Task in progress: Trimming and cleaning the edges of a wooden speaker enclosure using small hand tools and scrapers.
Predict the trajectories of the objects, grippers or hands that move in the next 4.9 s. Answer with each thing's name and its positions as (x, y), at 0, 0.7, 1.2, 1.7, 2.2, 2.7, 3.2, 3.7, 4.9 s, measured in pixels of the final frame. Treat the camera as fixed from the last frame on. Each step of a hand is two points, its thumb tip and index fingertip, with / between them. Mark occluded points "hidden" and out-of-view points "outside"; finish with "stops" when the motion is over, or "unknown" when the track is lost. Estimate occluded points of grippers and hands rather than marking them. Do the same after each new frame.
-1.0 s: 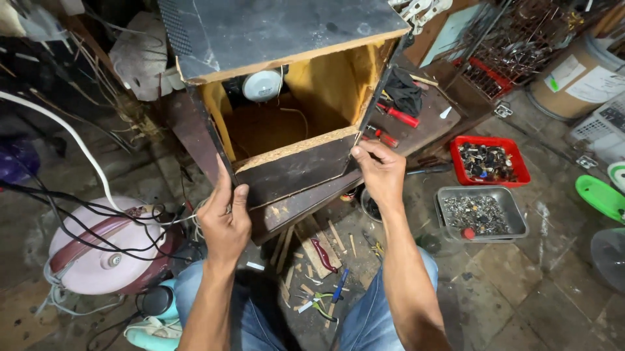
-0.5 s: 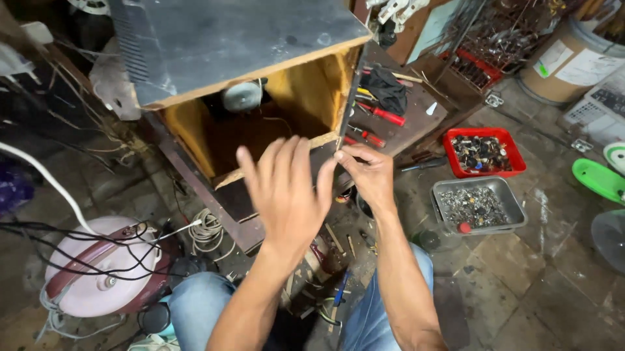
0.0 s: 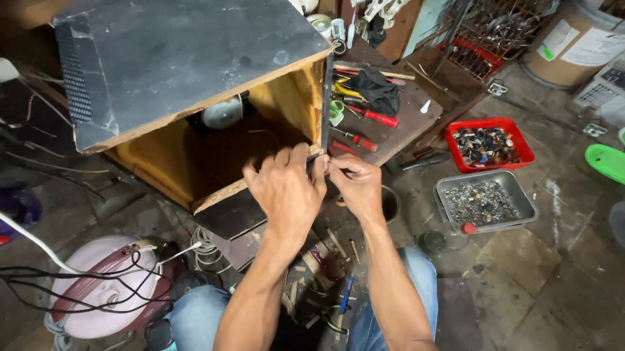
small white glue bottle: (351, 35) (351, 35) (351, 35) (351, 35) (359, 82) (374, 162) (334, 243) (330, 249) (325, 210)
thin nozzle pin: hidden (367, 6) (367, 6) (377, 39) (388, 79) (401, 126) (349, 219) (353, 217) hidden
left hand: (323, 161)/(306, 151) (331, 151)/(312, 145) (326, 149)/(312, 144) (323, 148)/(307, 141) (324, 146)/(308, 143) (319, 152)/(296, 137) (336, 256)/(345, 238) (338, 248)/(341, 235) (335, 211)/(326, 202)
right hand: (326, 165)/(325, 161) (348, 166)/(342, 163) (359, 86)/(357, 88) (343, 33)/(343, 21) (346, 27)/(344, 39) (383, 150)/(397, 145) (337, 238)/(332, 234) (341, 221)/(337, 227) (365, 187)/(361, 170)

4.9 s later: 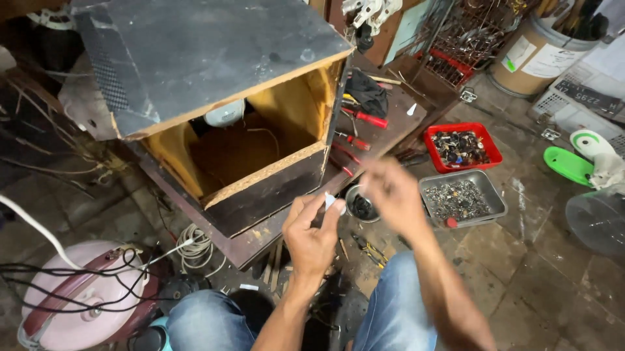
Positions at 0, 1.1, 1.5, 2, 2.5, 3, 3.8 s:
small white glue bottle: (328, 203) (366, 170) (351, 167) (347, 161) (345, 161) (347, 155) (343, 156)
left hand: (341, 202)/(332, 193) (333, 148)/(314, 141) (329, 147)/(311, 139) (325, 147)/(309, 140) stops
right hand: (366, 180)/(362, 165) (364, 182)/(377, 169) (352, 176)/(356, 164) (345, 166)/(347, 153) (344, 165)/(343, 153) (348, 161)/(348, 145) (342, 161)/(346, 149)

